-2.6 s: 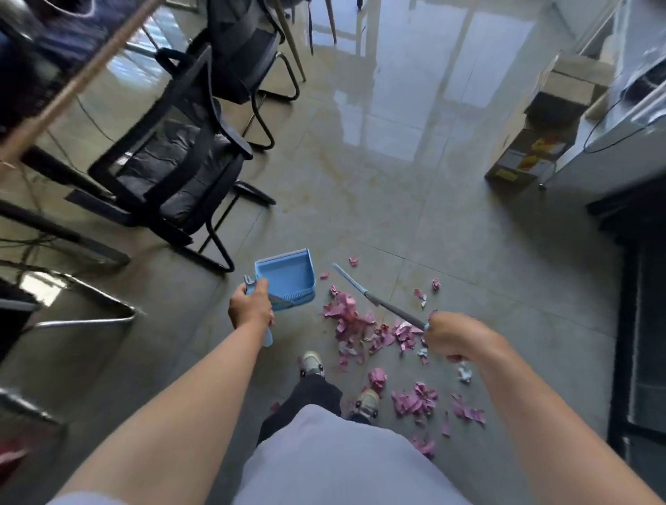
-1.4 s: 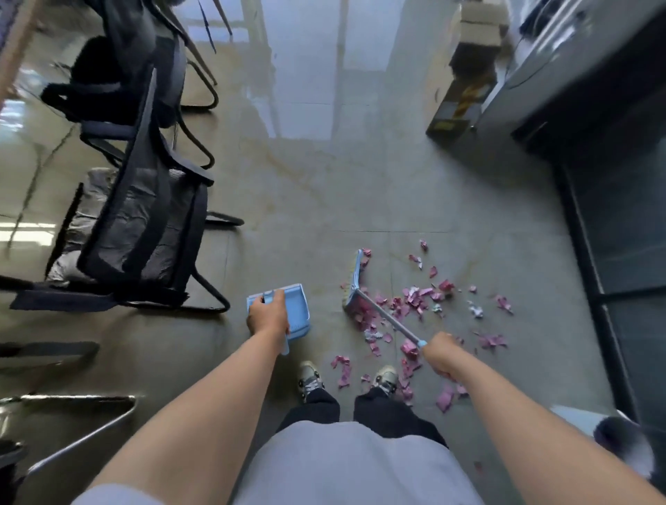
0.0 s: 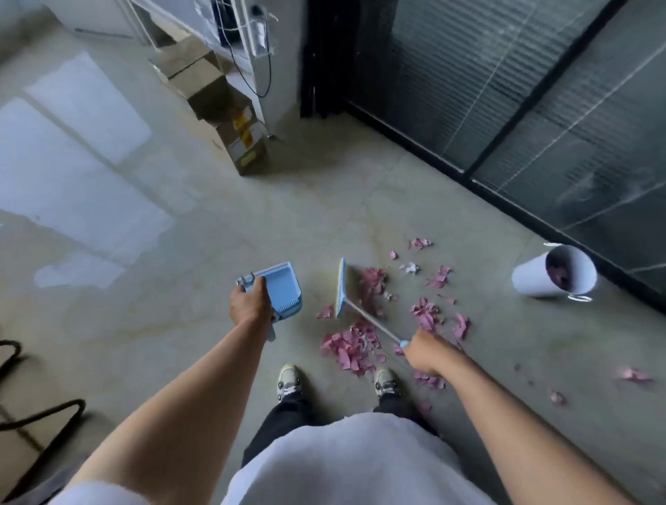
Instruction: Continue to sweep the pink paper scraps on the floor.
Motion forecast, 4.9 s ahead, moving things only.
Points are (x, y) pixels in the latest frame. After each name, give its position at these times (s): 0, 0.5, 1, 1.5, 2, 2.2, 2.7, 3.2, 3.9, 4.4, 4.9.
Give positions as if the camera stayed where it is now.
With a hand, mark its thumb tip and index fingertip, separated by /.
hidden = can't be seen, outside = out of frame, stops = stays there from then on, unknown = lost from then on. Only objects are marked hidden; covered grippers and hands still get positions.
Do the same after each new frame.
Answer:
blue long-handled dustpan: (277, 291) (259, 263) (326, 298) (359, 292) (347, 229) (342, 219) (337, 227) (328, 241) (331, 240) (320, 238) (312, 247)
blue broom with metal handle: (354, 306) (312, 344) (392, 376) (440, 352) (448, 252) (414, 242) (376, 263) (372, 285) (342, 286) (350, 342) (333, 327)
pile of pink paper scraps: (352, 344) (351, 346) (407, 368) (378, 338) (378, 338) (378, 338) (381, 279) (359, 287) (341, 278) (332, 286) (329, 281)
left hand: (257, 279)/(260, 288) (259, 268)/(259, 276) (321, 290)/(314, 293) (351, 276)/(342, 281) (324, 221)/(323, 225) (315, 205)/(310, 211) (313, 207)/(311, 211) (315, 212)/(314, 215) (323, 212)/(323, 213) (324, 205)/(324, 207) (311, 212)/(309, 214)
right hand: (410, 346)/(416, 351) (378, 419)/(379, 426) (444, 463)/(444, 467) (497, 441)/(495, 438) (440, 313)/(446, 313) (401, 294)/(415, 295) (357, 333)/(376, 326) (332, 342)/(334, 354) (296, 360)/(300, 369) (269, 388)/(266, 399) (267, 355)/(265, 363)

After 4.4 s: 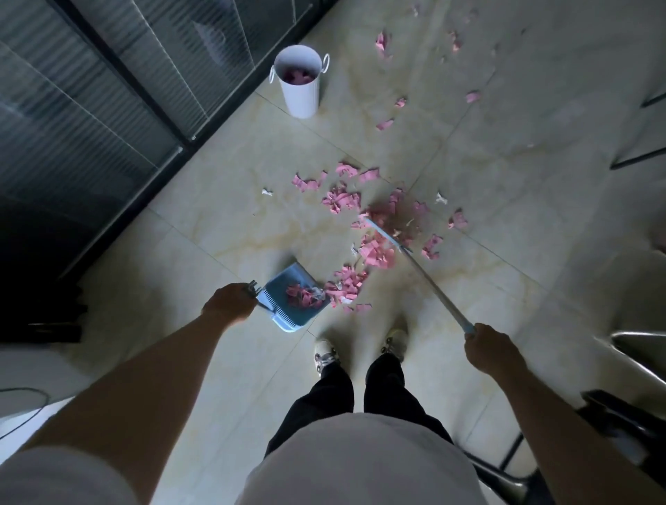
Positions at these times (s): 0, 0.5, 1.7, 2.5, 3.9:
blue long-handled dustpan: (291, 297) (303, 305) (319, 295) (317, 290) (286, 295)
blue broom with metal handle: (409, 257) (397, 274) (396, 265) (370, 268) (367, 277)
pile of pink paper scraps: (349, 279) (347, 282) (331, 287) (323, 282) (289, 289)
left hand: (253, 293)/(250, 294) (261, 310)/(260, 312) (288, 304)/(282, 305) (291, 303)/(288, 304) (255, 310)/(249, 309)
right hand: (469, 334)/(475, 337) (438, 340)/(442, 342) (442, 326)/(446, 325) (445, 310)/(453, 312) (434, 330)/(441, 336)

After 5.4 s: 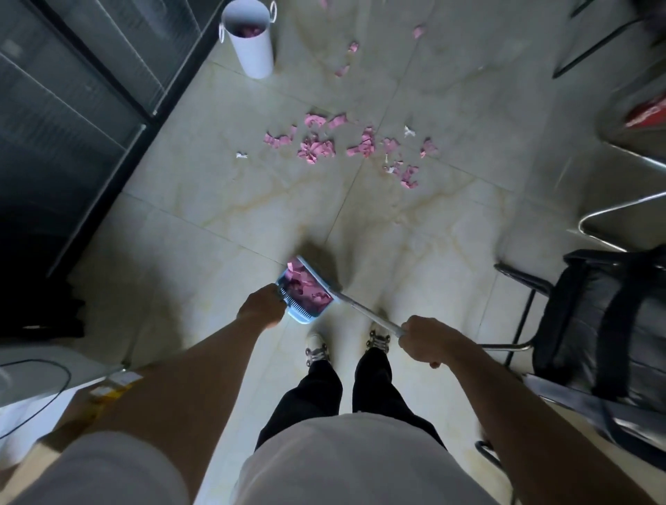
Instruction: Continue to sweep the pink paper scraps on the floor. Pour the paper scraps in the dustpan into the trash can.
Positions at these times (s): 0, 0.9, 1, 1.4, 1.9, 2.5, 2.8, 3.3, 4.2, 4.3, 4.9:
blue long-handled dustpan: (303, 292) (320, 264) (318, 263) (313, 271) (311, 269) (329, 233) (333, 171) (279, 46) outside outside outside
blue broom with metal handle: (343, 298) (392, 237) (395, 231) (382, 231) (358, 259) (395, 192) (388, 154) (353, 71) outside outside outside
pile of pink paper scraps: (306, 285) (319, 256) (319, 255) (313, 264) (312, 263) (329, 225) (335, 163) (281, 36) outside outside outside
left hand: (278, 297)/(277, 295) (287, 268)/(284, 271) (285, 271)/(282, 274) (279, 282)/(276, 287) (287, 282)/(288, 283) (303, 237)/(301, 239) (305, 164)/(310, 172) (243, 7)/(254, 33) outside outside outside
right hand: (407, 338)/(408, 344) (454, 281)/(453, 287) (455, 272)/(451, 277) (429, 276)/(425, 277) (436, 279)/(438, 284) (457, 217)/(461, 224) (448, 176)/(460, 187) (417, 97)/(426, 104) outside outside outside

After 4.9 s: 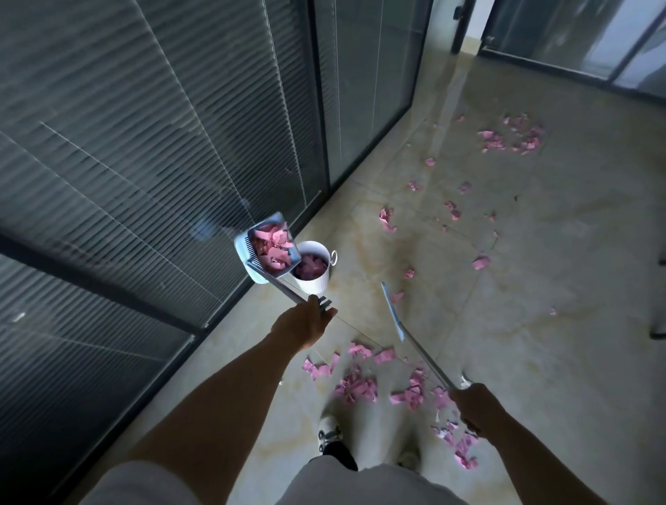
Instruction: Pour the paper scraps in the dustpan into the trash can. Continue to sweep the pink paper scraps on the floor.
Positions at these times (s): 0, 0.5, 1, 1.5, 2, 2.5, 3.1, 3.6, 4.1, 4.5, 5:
blue long-handled dustpan: (267, 251) (272, 249) (285, 244) (284, 244) (287, 236) (265, 289) (181, 414) (203, 403) (293, 371) (338, 380) (406, 399)
blue broom with metal handle: (407, 334) (401, 339) (417, 344) (418, 344) (414, 344) (372, 364) (274, 425) (253, 412) (363, 410) (445, 419) (556, 428)
pile of pink paper scraps: (273, 247) (282, 248) (299, 253) (314, 265) (308, 265) stops
pile of pink paper scraps: (360, 385) (360, 385) (360, 385) (360, 385) (360, 385) (360, 385) (360, 385) (360, 385) (387, 392) (451, 403) (516, 435)
left hand: (334, 309)/(313, 309) (339, 330)/(318, 322) (343, 344)/(325, 330) (339, 348)/(326, 328) (330, 354)/(330, 334) (338, 349)/(317, 349) (205, 392)/(206, 409) (191, 382)/(190, 396) (275, 349)/(275, 364) (328, 351)/(323, 360) (403, 350)/(398, 369)
right hand: (453, 396)/(460, 409) (451, 398)/(461, 414) (461, 405)/(472, 424) (463, 407)/(470, 421) (459, 406)/(466, 419) (435, 418)/(441, 419) (345, 451)/(353, 459) (322, 444)/(321, 452) (439, 482)/(439, 491) (508, 492)/(494, 498) outside

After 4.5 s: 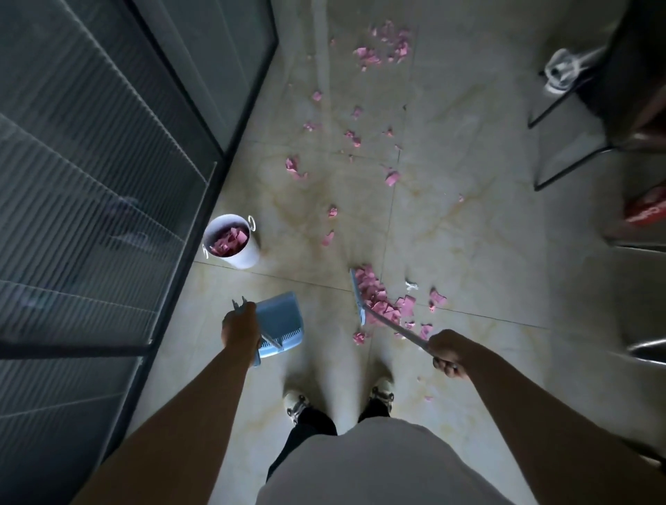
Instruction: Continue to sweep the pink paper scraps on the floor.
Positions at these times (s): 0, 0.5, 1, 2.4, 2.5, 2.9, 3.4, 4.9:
blue long-handled dustpan: (275, 325) (338, 313) (366, 286) (304, 250) (308, 250) (327, 252) (358, 293) (380, 329)
blue broom with metal handle: (377, 315) (460, 282) (526, 332) (391, 260) (393, 257) (454, 257) (474, 269) (424, 294)
pile of pink paper scraps: (383, 302) (438, 302) (438, 302) (389, 272) (388, 269) (398, 277) (398, 277) (377, 306)
left hand: (252, 302)/(255, 314) (320, 272)/(322, 291) (346, 258)/(344, 268) (301, 237)/(295, 244) (304, 236)/(298, 244) (322, 242)/(316, 249) (329, 302)/(322, 311) (368, 343)/(365, 343)
right hand: (438, 347)/(430, 357) (521, 341)/(517, 348) (533, 405)/(529, 410) (387, 292)/(380, 285) (394, 294)/(389, 290) (461, 305)/(457, 309) (478, 313)/(477, 314) (486, 350)/(483, 350)

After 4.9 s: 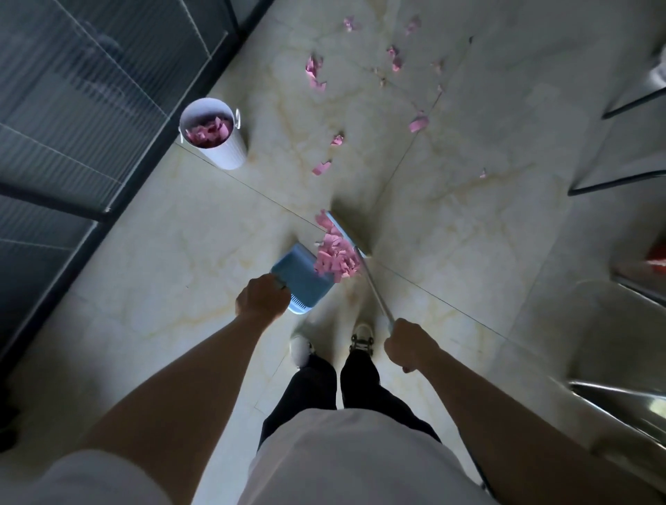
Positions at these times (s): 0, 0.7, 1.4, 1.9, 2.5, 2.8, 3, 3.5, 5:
blue long-handled dustpan: (300, 278) (314, 275) (293, 302) (287, 310) (253, 301) (249, 291) (247, 289) (248, 294) (209, 295)
blue broom with metal handle: (360, 257) (373, 257) (359, 303) (318, 314) (319, 250) (289, 243) (281, 278) (327, 268) (270, 244)
pile of pink paper scraps: (336, 254) (315, 269) (307, 292) (302, 297) (275, 294) (273, 287) (272, 283) (274, 285) (268, 269)
left hand: (278, 287)/(279, 286) (286, 285)/(286, 283) (281, 312)/(280, 309) (278, 319)/(280, 313) (233, 327)/(233, 323) (230, 316)/(230, 314) (229, 313)/(229, 309) (220, 318)/(223, 312) (182, 278)/(175, 283)
right hand: (395, 340)/(396, 338) (431, 345)/(428, 348) (385, 385)/(384, 377) (388, 391)/(381, 389) (356, 311)/(359, 308) (346, 300)/(345, 293) (346, 303)/(347, 295) (380, 344)/(382, 344) (330, 310)/(324, 320)

